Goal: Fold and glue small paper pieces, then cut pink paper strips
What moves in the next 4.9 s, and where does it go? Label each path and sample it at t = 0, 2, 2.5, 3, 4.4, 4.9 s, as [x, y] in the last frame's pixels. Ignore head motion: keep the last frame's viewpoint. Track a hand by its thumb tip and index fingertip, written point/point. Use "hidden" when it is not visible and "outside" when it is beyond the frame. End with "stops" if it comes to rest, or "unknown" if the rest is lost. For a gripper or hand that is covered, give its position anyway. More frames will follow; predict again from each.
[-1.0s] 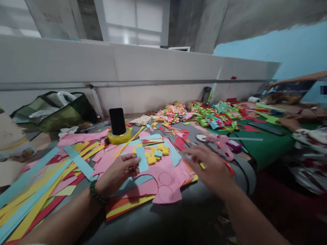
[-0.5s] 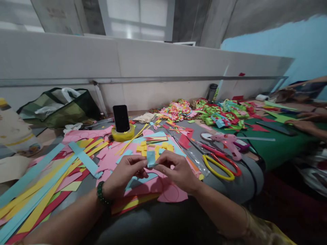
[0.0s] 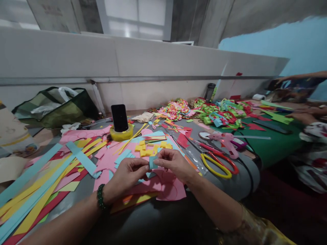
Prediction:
pink hot glue gun: [225, 142] [225, 142] [225, 142] [225, 142] [226, 141] [214, 145]
short light blue paper strip: hidden hidden hidden [125, 159] [151, 171] [154, 169]
left hand: [152, 167]/[154, 173] [130, 144]/[129, 145] [144, 144]/[138, 146] [126, 158]/[118, 160] [154, 170]/[148, 169] [153, 172]/[153, 172]

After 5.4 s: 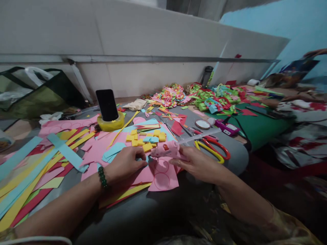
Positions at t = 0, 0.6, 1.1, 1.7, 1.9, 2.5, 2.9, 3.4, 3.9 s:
pink hot glue gun: [167, 150] [167, 153] [166, 153] [231, 125] [227, 127] [231, 129] stops
short light blue paper strip: [147, 158] [146, 160] [146, 160] [145, 150] [143, 152] [148, 153] [152, 152] [153, 156] [153, 159]
left hand: [147, 163]/[145, 164] [145, 159]/[144, 164] [145, 159]/[142, 165] [146, 151]/[144, 152] [147, 148]/[140, 150] [148, 147]/[145, 150] [152, 155]/[151, 158] [152, 160]/[153, 163] [153, 160]/[153, 164]
right hand: [169, 160]/[176, 162] [169, 163]/[180, 166] [169, 163]/[179, 165] [217, 132]/[217, 136] [219, 130]/[221, 133] [187, 153]/[179, 148] [153, 156]/[159, 159] [152, 159]/[160, 160] [151, 160]/[160, 161]

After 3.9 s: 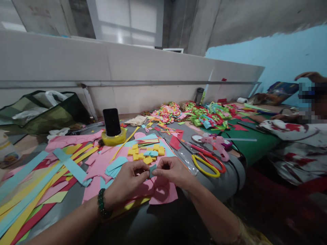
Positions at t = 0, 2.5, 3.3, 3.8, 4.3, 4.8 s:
pink hot glue gun: [217, 144] [217, 144] [216, 141] [193, 148] [202, 142] [163, 152]
short light blue paper strip: hidden [114, 157] [141, 174] [135, 174] [134, 174] [140, 180]
round white lid with dark rim: [198, 138] [198, 138] [198, 138] [148, 165] [148, 163] [151, 165]
small clear plastic jar: hidden hidden hidden [143, 172] [141, 164] [141, 164]
left hand: [153, 172]/[153, 176] [115, 157]/[109, 163] [139, 172]/[139, 170] [139, 172]/[139, 168] [140, 174]/[139, 168] [138, 171]/[139, 177]
right hand: [151, 173]/[159, 174] [220, 161]/[217, 160] [210, 144]/[220, 149] [186, 155]/[184, 152] [187, 149]/[190, 149] [158, 161]/[161, 159]

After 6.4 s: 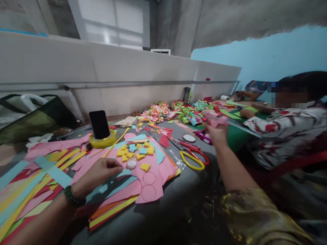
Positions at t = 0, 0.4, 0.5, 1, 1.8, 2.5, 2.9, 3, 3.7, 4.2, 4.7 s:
pink hot glue gun: [215, 120] [184, 145] [167, 156] [148, 165] [201, 132] [203, 139] stops
short light blue paper strip: [123, 173] [129, 177] [129, 176] [127, 177] [125, 168] [119, 160] [118, 156] [118, 156] [117, 161] [116, 161] [116, 156]
folded yellow paper square: [145, 167] [145, 167] [145, 167] [145, 167] [145, 167] [145, 167] [145, 167] [145, 167] [138, 144] hidden hidden
left hand: [126, 169]/[121, 173] [128, 174]/[124, 174] [127, 175]/[125, 176] [124, 175]/[125, 176] [126, 166]/[122, 169] [121, 161]/[115, 162] [119, 157]/[115, 159] [118, 157]/[114, 158] [119, 160]/[115, 160] [120, 161]/[114, 163] [118, 156]/[112, 159]
right hand: [204, 122]/[206, 123] [172, 151]/[173, 149] [161, 165]/[156, 161] [153, 171]/[153, 177] [189, 135]/[189, 134] [196, 143]/[202, 145] [183, 152]/[184, 154] [159, 163]/[160, 164] [139, 147]/[141, 145] [134, 164]/[135, 156] [166, 147]/[166, 146]

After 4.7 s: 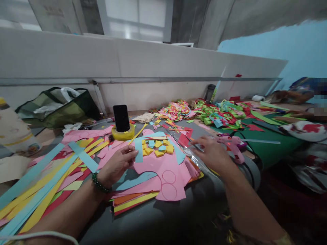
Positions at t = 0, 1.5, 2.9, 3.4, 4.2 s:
short light blue paper strip: [138, 151] [149, 158] [147, 160] [125, 148] hidden
left hand: [141, 151]/[134, 154] [148, 161]/[151, 165] [149, 159]/[147, 160] [129, 146]/[126, 147] [169, 158]/[170, 158]
right hand: [189, 148]/[188, 147] [148, 155]/[148, 154] [148, 160]/[147, 161] [210, 184]/[210, 197] [204, 160]/[206, 167]

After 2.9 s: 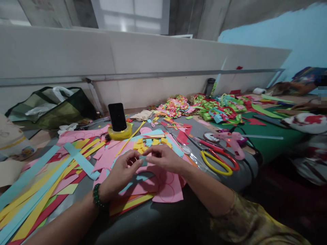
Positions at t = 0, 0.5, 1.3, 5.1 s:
short light blue paper strip: [144, 161] [121, 149] hidden hidden
left hand: [145, 159]/[143, 161] [125, 147]/[121, 147] [167, 157]/[168, 158] [149, 162]/[150, 160]
right hand: [145, 160]/[144, 161] [209, 185]/[209, 197] [203, 159]/[205, 165] unknown

